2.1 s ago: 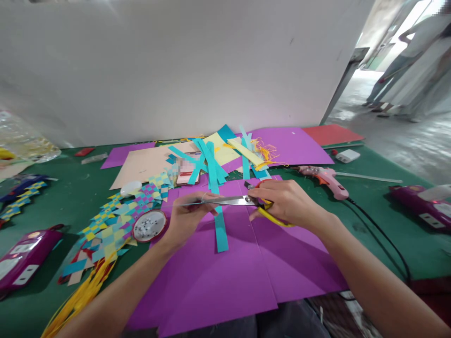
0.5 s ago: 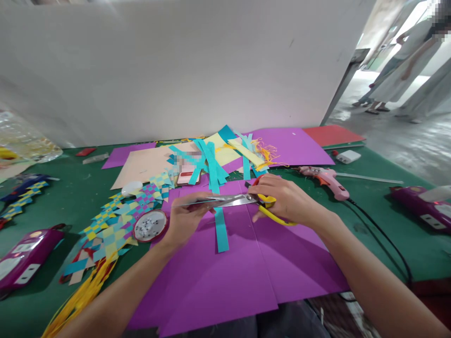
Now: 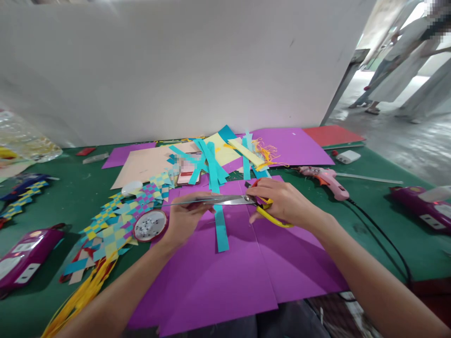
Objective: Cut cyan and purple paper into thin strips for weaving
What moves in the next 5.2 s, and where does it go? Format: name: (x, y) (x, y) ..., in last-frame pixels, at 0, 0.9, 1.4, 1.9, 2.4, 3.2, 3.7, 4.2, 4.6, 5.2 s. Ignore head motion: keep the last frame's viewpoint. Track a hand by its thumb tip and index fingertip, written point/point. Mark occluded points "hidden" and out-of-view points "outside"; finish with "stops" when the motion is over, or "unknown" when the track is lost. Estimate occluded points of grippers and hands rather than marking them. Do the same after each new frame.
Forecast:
scissors with yellow and red handles: (252, 199) (253, 199) (252, 197) (251, 200) (253, 198) (253, 198) (249, 200) (245, 200) (243, 201) (247, 191)
long cyan paper strip: (209, 201) (207, 200) (209, 199) (210, 201) (211, 198) (211, 198) (211, 199) (212, 200) (213, 201) (222, 203)
left hand: (215, 203)/(216, 199) (216, 202)/(217, 199) (215, 201)/(212, 203) (214, 202)/(215, 202) (216, 201)/(216, 195) (213, 200)/(213, 201) (216, 202)/(215, 204) (219, 203)/(219, 206) (219, 203)/(220, 205) (223, 207)/(223, 207)
right hand: (249, 222)/(247, 198) (252, 210)/(251, 197) (250, 218)/(250, 197) (249, 223)/(250, 200) (252, 214)/(252, 197) (251, 216)/(252, 198) (246, 220)/(250, 200) (242, 220)/(246, 201) (240, 222)/(246, 203) (241, 210)/(244, 189)

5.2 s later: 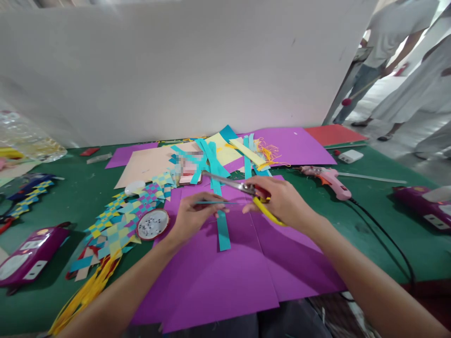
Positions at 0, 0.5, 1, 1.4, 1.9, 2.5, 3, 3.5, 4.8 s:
scissors with yellow and red handles: (249, 191) (271, 183) (269, 179) (252, 192) (256, 185) (264, 178) (263, 183) (277, 187) (277, 187)
long cyan paper strip: (224, 203) (228, 190) (225, 187) (214, 194) (217, 199) (219, 206) (223, 218) (230, 224) (228, 208)
left hand: (225, 206)/(224, 206) (200, 183)/(201, 188) (208, 187)/(212, 196) (222, 199)/(223, 215) (216, 196)/(214, 209) (222, 207)/(216, 217) (228, 219)/(218, 225) (236, 232)/(223, 232) (234, 213)/(233, 230)
right hand: (243, 209)/(245, 188) (263, 194)/(259, 184) (261, 194)/(257, 182) (247, 207)/(242, 194) (250, 198)/(249, 186) (269, 184)/(265, 178) (270, 185)/(267, 183) (237, 209)/(243, 220) (235, 201)/(238, 211)

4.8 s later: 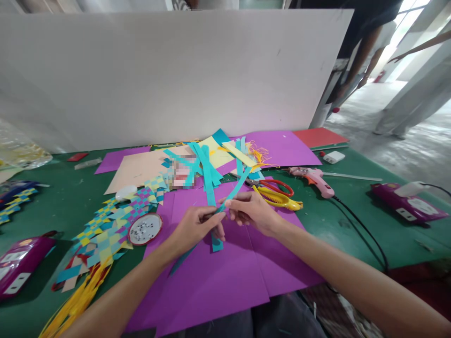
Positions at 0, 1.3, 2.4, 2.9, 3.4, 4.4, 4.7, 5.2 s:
left hand: (226, 214)/(225, 230) (225, 215)/(223, 229) (225, 213)/(225, 224) (225, 214)/(224, 224) (223, 214)/(224, 224) (224, 215)/(225, 226) (226, 214)/(228, 225) (224, 213)/(228, 219)

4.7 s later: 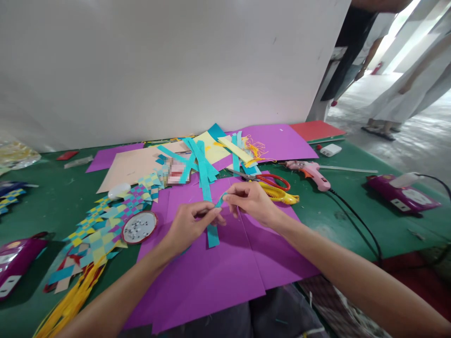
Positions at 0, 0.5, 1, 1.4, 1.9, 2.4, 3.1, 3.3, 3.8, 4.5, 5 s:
long cyan paper strip: (216, 207) (214, 206) (208, 226) (208, 232) (209, 230) (210, 230) (212, 226) (212, 227) (213, 226) (216, 221) (219, 211)

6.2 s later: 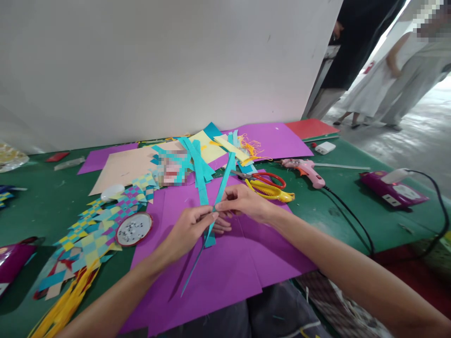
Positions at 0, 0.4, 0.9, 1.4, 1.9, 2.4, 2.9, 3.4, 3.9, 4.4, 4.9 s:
long cyan paper strip: (214, 210) (217, 214) (219, 216) (214, 209) (220, 201) (218, 198) (220, 195) (224, 189) (227, 180) (225, 178) (231, 174)
left hand: (222, 214)/(227, 220) (223, 217)/(229, 227) (225, 218)/(229, 229) (219, 212)/(225, 220) stops
right hand: (215, 207)/(226, 208) (227, 191)/(237, 193) (246, 166)/(257, 172) (219, 201)/(225, 203) (222, 194)/(233, 200) (216, 210)/(222, 210) (217, 207)/(226, 207) (219, 198)/(230, 201) (217, 204)/(230, 204) stops

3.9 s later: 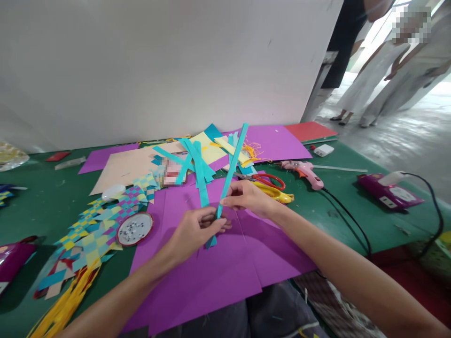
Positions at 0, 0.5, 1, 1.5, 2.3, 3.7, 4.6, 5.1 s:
long cyan paper strip: (228, 181) (226, 179) (232, 175) (234, 172) (233, 170) (238, 170) (223, 197) (225, 216)
left hand: (227, 221)/(227, 221) (225, 215)/(224, 222) (225, 216)/(226, 222) (226, 217)/(224, 224) (226, 217)/(220, 226) (224, 216)/(224, 229) (222, 213)/(224, 222) (225, 222)/(225, 235)
right hand: (218, 204)/(231, 204) (219, 203)/(229, 203) (219, 204)/(231, 205) (223, 199)/(233, 200) (219, 206)/(230, 209) (225, 199)/(234, 201) (223, 200)/(233, 203) (252, 165)/(259, 170)

